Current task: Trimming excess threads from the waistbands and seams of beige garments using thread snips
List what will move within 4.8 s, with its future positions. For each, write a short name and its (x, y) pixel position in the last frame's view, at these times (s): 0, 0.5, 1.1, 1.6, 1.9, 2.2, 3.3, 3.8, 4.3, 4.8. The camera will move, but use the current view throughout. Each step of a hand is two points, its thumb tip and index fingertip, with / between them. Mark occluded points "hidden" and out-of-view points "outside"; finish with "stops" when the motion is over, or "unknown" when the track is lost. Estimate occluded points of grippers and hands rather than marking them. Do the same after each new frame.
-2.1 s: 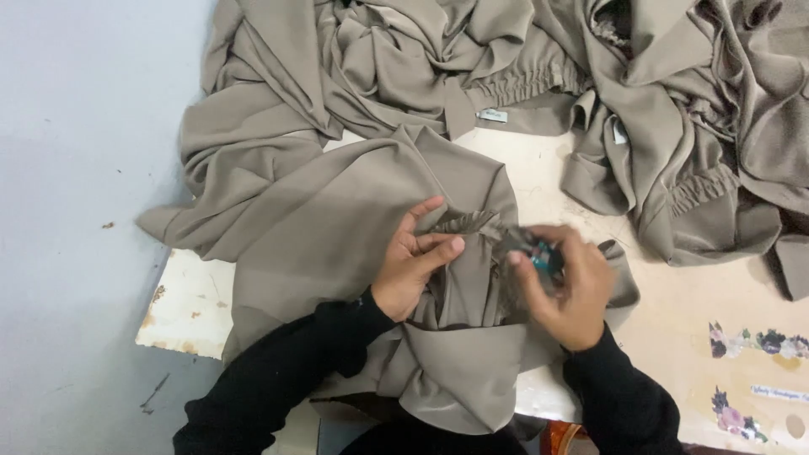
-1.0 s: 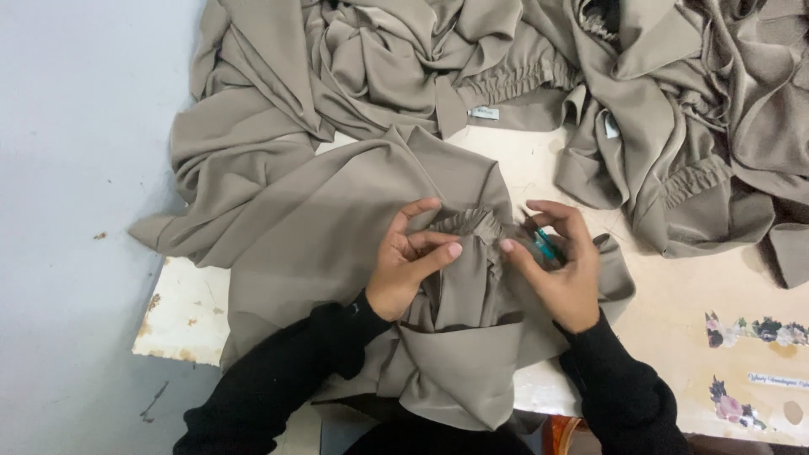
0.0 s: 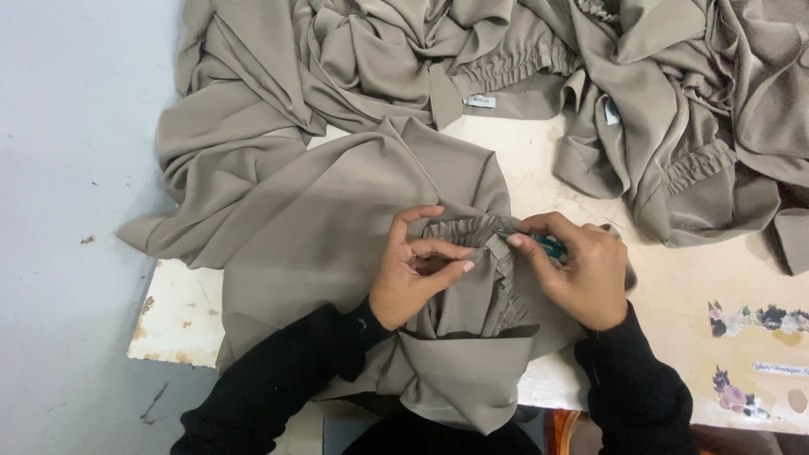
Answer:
teal-handled thread snips: (544, 243) (538, 230) (488, 217) (513, 239) (514, 237) (517, 239) (556, 216) (568, 217) (529, 236) (529, 237)
left hand: (467, 263)/(444, 213) (448, 240)/(414, 196) (418, 225)/(458, 209) (460, 245)/(455, 244) (468, 256)/(457, 254) (471, 263)/(453, 263) (441, 266)/(427, 224) (426, 293)/(410, 203) (391, 197)/(397, 193) (444, 233)/(449, 237)
right hand: (514, 238)/(522, 232) (505, 235)/(515, 207) (461, 278)/(468, 200) (474, 245)/(477, 235) (460, 246)/(461, 224) (473, 235)/(473, 239) (517, 213)/(510, 207) (520, 225)/(527, 204) (491, 239)/(486, 224) (494, 228)/(497, 219)

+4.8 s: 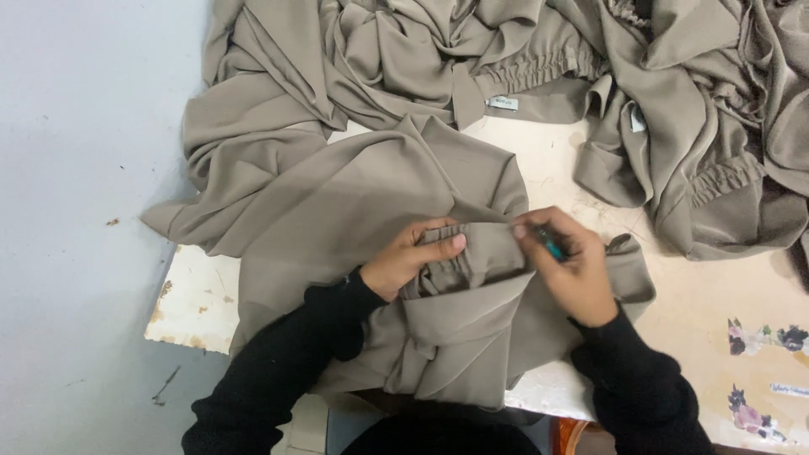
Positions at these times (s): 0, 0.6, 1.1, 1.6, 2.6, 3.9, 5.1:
teal-handled thread snips: (549, 244) (546, 286) (546, 304) (597, 211) (615, 217) (612, 143) (598, 163)
beige garment with elastic waistband: (404, 259) (399, 258) (402, 259) (400, 255) (409, 271) (413, 265) (423, 263)
left hand: (462, 235)/(466, 240) (462, 254)/(451, 258) (442, 253)/(447, 264) (495, 329)/(483, 315) (477, 196)/(463, 212) (434, 290)/(439, 283) (532, 225)/(519, 218)
right hand: (513, 233)/(516, 224) (512, 294)/(508, 253) (542, 254)/(544, 259) (567, 205)/(566, 205) (588, 197)/(606, 188) (575, 134)/(581, 157) (550, 166)/(556, 160)

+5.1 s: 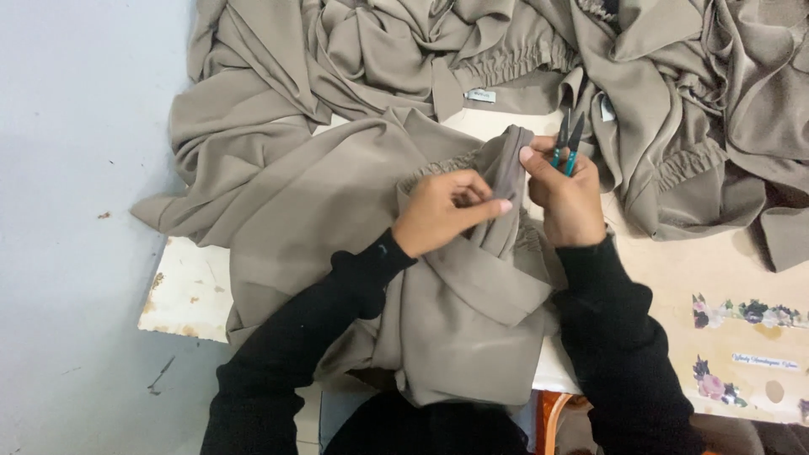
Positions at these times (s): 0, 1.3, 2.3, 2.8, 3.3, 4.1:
teal-handled thread snips: (566, 148) (525, 207) (471, 224) (521, 216) (526, 200) (539, 201)
beige garment with elastic waistband: (404, 246) (397, 251) (390, 245) stops
left hand: (504, 207)/(493, 201) (447, 184)/(444, 167) (453, 194)/(447, 169) (459, 201)/(477, 202) (460, 242)/(471, 216) (491, 272)/(498, 247)
right hand: (522, 152)/(528, 146) (476, 210)/(494, 200) (468, 222)/(474, 218) (481, 212)/(504, 172) (495, 198)/(500, 190) (503, 183)/(516, 193)

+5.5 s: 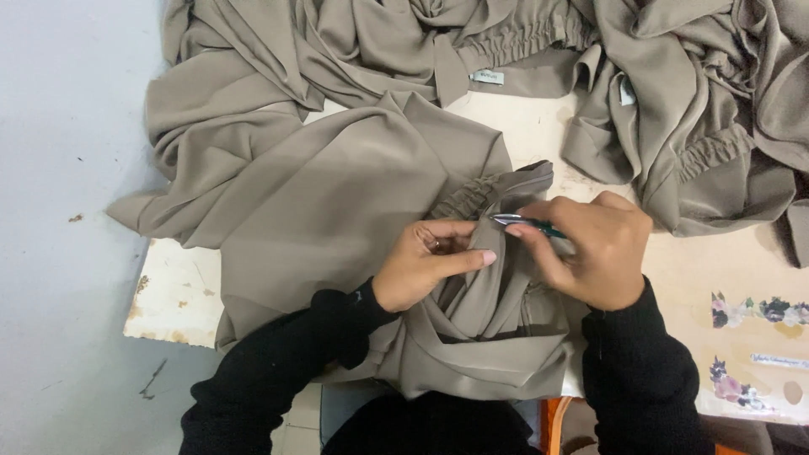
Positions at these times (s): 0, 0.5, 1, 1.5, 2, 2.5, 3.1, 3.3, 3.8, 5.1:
teal-handled thread snips: (528, 224) (633, 211) (592, 192) (550, 202) (544, 221) (500, 223) (556, 219) (515, 267) (525, 217) (579, 261)
left hand: (492, 259)/(491, 235) (494, 268)/(502, 237) (498, 315)/(503, 297) (479, 232)/(450, 236) (468, 230)/(439, 236) (464, 228)/(437, 241) (455, 233)/(442, 260) (454, 239)/(455, 261) (489, 260)/(489, 273) (456, 239)/(447, 260)
right hand: (515, 223)/(527, 220) (593, 196)/(589, 194) (550, 168)/(557, 175) (521, 190)/(528, 175) (510, 224)/(527, 191) (492, 225)/(491, 216) (525, 204)/(521, 201) (474, 278)/(470, 232) (510, 212)/(504, 169) (525, 262)/(524, 240)

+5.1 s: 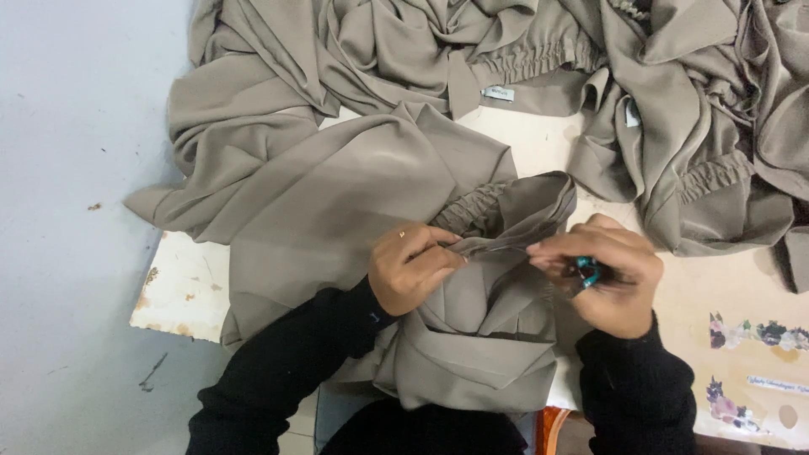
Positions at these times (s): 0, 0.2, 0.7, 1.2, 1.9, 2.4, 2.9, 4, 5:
teal-handled thread snips: (585, 272) (588, 245) hidden hidden (517, 311) (512, 265) (501, 258) (527, 305) (542, 313)
left hand: (466, 246)/(456, 266) (468, 249)/(454, 259) (465, 246)/(453, 258) (468, 250)/(457, 260) (464, 240)/(456, 267) (465, 240)/(441, 247) (462, 239)/(443, 254) (490, 270)/(482, 263) (471, 266)/(457, 286)
right hand: (533, 271)/(532, 250) (550, 250)/(572, 229) (554, 238)/(553, 236) (539, 235)/(523, 241) (505, 279)/(485, 266) (492, 270)/(505, 257) (488, 254)/(497, 250) (525, 255)/(520, 270) (500, 322)/(510, 317)

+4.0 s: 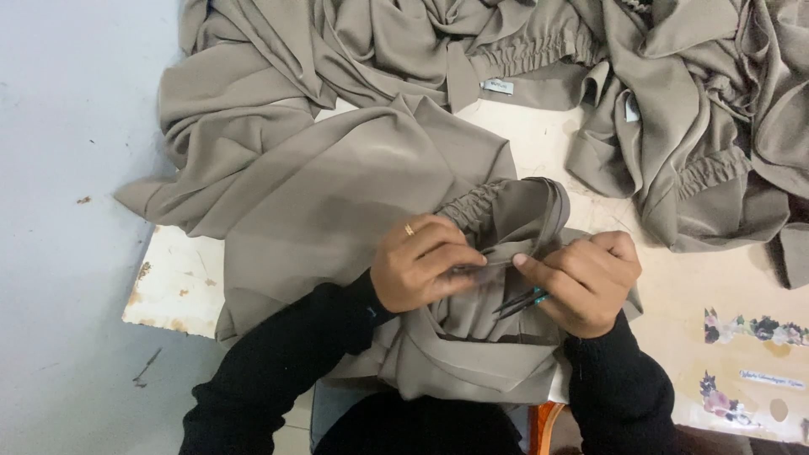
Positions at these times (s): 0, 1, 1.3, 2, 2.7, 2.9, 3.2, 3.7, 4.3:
teal-handled thread snips: (526, 301) (540, 309) (567, 325) (582, 308) (569, 271) (553, 276) (548, 292) hidden hidden
beige garment with elastic waistband: (392, 246) (387, 250) (384, 254) (386, 251) (385, 254) (387, 253) (381, 254) (383, 260) (406, 276)
left hand: (489, 267)/(481, 259) (470, 262)/(456, 282) (461, 275)/(450, 298) (490, 279)/(480, 288) (483, 295)/(519, 240) (479, 297)/(523, 250) (471, 288)/(521, 248) (492, 352)/(478, 337) (367, 291)/(380, 294)
right hand: (524, 251)/(520, 266) (498, 318)/(508, 313) (527, 309)/(527, 294) (528, 290)/(543, 297) (532, 273)/(581, 268) (521, 265)/(566, 276) (527, 285)/(574, 301) (540, 251)/(543, 273) (544, 280)/(543, 303)

